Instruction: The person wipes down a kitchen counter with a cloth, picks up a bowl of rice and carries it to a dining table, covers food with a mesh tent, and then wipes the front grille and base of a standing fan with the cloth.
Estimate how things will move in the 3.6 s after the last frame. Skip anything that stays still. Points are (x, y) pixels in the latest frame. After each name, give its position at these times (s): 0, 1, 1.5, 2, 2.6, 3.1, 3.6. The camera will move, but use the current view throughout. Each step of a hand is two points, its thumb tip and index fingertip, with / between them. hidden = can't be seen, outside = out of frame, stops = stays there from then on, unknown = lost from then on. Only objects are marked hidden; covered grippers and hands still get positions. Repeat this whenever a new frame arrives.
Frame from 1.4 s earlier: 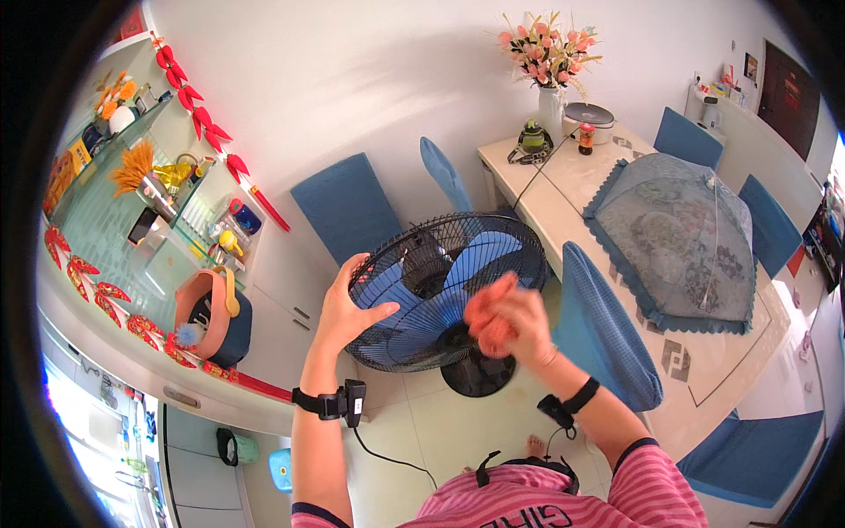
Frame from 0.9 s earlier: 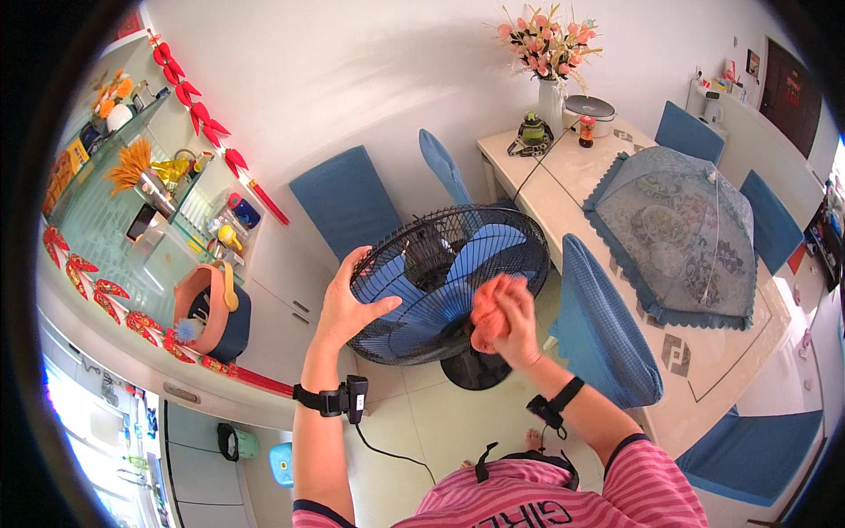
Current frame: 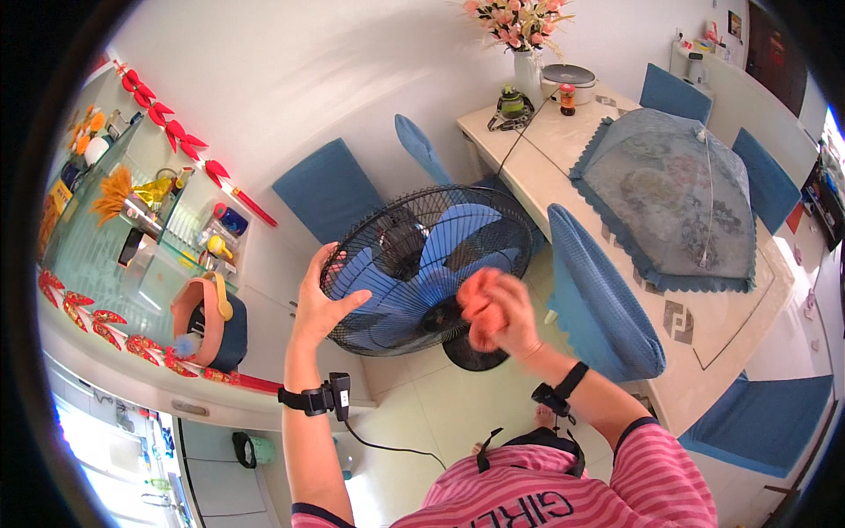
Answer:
orange cleaning cloth: (481, 306) (464, 226) (461, 303) (450, 288) (407, 250) (437, 296) (421, 291)
black standing fan with blue blades: (428, 271) (419, 277) (417, 275) (410, 277) (410, 280) (407, 277) (415, 277)
left hand: (369, 293)/(336, 243) (381, 294)/(349, 242) (377, 293)/(342, 243) (375, 318)/(328, 259) (381, 323)/(338, 272) (378, 323)/(331, 274) (376, 324)/(346, 285)
right hand: (489, 313)/(491, 282) (476, 244)/(469, 200) (478, 314)/(461, 285) (467, 302)/(441, 268) (424, 261)/(394, 220) (456, 310)/(420, 276) (446, 304)/(402, 274)

